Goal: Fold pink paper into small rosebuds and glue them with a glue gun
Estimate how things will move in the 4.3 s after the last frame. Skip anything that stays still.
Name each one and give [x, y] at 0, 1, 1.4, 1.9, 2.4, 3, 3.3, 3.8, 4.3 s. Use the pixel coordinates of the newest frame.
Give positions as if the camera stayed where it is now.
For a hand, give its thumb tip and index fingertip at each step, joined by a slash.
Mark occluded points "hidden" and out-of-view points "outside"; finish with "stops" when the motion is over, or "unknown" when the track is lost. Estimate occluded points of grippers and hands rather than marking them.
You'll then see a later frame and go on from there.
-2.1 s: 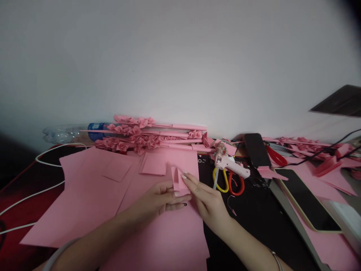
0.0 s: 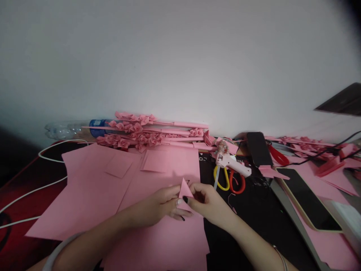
small pink paper square: [185, 194] [189, 191] [188, 191] [189, 190] [188, 191] [188, 190] [187, 191] [184, 185] [187, 195]
left hand: [186, 200]/[195, 200] [187, 200]/[190, 200] [186, 206]/[189, 202] [186, 204]/[185, 203] [185, 203]/[179, 206] [184, 199]/[180, 207] [183, 194]/[187, 200] [181, 187]/[186, 186] [181, 194]/[189, 185]
right hand: [188, 198]/[196, 203] [187, 191]/[192, 199] [188, 191]/[193, 199] [188, 191]/[195, 198] [187, 190]/[193, 199] [186, 192]/[193, 201] [187, 188]/[199, 199] [186, 188]/[196, 205] [186, 192]/[198, 199]

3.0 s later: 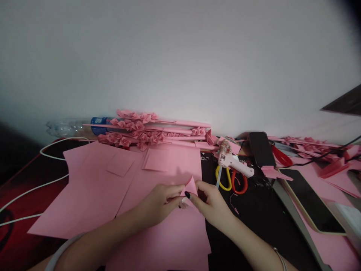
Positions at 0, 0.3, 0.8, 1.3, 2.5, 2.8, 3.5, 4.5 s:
small pink paper square: [191, 190] [189, 191] [186, 185] [189, 196] [190, 201] [190, 196] [186, 184] [190, 195]
left hand: [186, 199]/[182, 208] [185, 194]/[189, 201] [184, 187]/[188, 186] [183, 195]/[191, 185] [185, 200]/[190, 178] [185, 188]/[192, 192] [176, 190]/[171, 199] [179, 183]/[183, 188]
right hand: [188, 192]/[195, 202] [189, 188]/[202, 199] [189, 188]/[199, 206] [188, 192]/[200, 200] [194, 182]/[203, 195] [196, 181]/[202, 194] [192, 199]/[187, 171] [204, 183]/[194, 190]

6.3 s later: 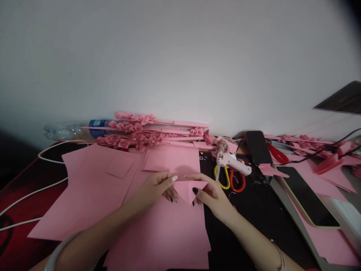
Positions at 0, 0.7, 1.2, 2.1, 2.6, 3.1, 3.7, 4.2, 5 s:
small pink paper square: [189, 190] [188, 200] [190, 194] [181, 194] [183, 190] stops
left hand: [179, 177]/[174, 188] [183, 193]/[170, 201] [186, 204]/[189, 196] [181, 184]/[189, 193] [182, 186]/[185, 195] [181, 189]/[183, 197] [178, 186]/[179, 187] [180, 190]/[183, 185] [180, 191]/[187, 186]
right hand: [193, 188]/[187, 179] [187, 191]/[190, 204] [193, 182]/[200, 194] [186, 191]/[189, 194] [187, 190]/[186, 189] [187, 189]/[187, 200] [200, 185]/[189, 188] [188, 189]/[183, 181] [187, 190]/[181, 182]

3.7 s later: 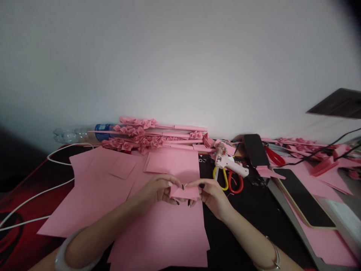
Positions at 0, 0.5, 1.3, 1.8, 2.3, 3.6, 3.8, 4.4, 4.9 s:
left hand: [177, 186]/[179, 187] [180, 190]/[182, 186] [180, 191]/[187, 187] [180, 189]/[185, 183] [180, 188]/[185, 182] [181, 191]/[185, 188] [180, 191]/[184, 191] [177, 195]/[181, 199] [177, 195]/[177, 203]
right hand: [198, 185]/[188, 188] [187, 189]/[183, 182] [187, 190]/[180, 183] [189, 187]/[183, 181] [189, 185]/[183, 181] [189, 186]/[183, 182] [189, 187]/[184, 183] [188, 193]/[189, 195] [187, 194]/[185, 200]

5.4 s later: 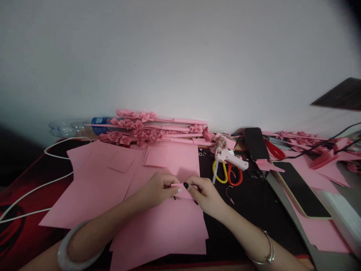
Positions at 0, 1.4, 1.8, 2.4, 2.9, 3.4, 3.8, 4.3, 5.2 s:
small pink paper square: [183, 190] [183, 183] [189, 176] [185, 177] [185, 176] [184, 174] [187, 179] [183, 182] [185, 186]
left hand: [178, 190]/[177, 196] [176, 176]/[174, 186] [176, 174]/[177, 163] [181, 185]/[184, 170] [181, 184]/[184, 171] [180, 182]/[183, 169] [178, 175]/[180, 186] unknown
right hand: [186, 185]/[186, 194] [191, 178]/[192, 187] [195, 172]/[195, 177] [188, 188]/[190, 162] [190, 184]/[186, 170] [191, 179]/[186, 173] [193, 175]/[193, 185] [190, 180]/[194, 191] [195, 181]/[188, 181]

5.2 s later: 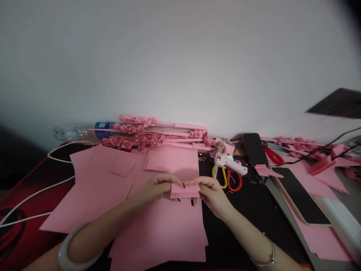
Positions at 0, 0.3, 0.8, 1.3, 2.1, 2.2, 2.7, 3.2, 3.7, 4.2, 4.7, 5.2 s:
left hand: [178, 186]/[182, 187] [182, 187]/[181, 186] [179, 188]/[185, 183] [178, 189]/[186, 184] [179, 188]/[184, 183] [180, 188]/[184, 183] [181, 189]/[185, 184] [181, 189]/[185, 184] [178, 190]/[183, 191] [176, 191]/[180, 194] [176, 194]/[179, 199] [178, 187]/[178, 196]
right hand: [195, 186]/[188, 185] [193, 184]/[184, 183] [188, 186]/[185, 181] [187, 187]/[183, 182] [188, 187]/[185, 181] [188, 187]/[185, 181] [188, 187]/[185, 182] [188, 187]/[186, 183] [188, 188]/[184, 185] [187, 190]/[184, 191] [188, 190]/[184, 195] [188, 189]/[186, 195]

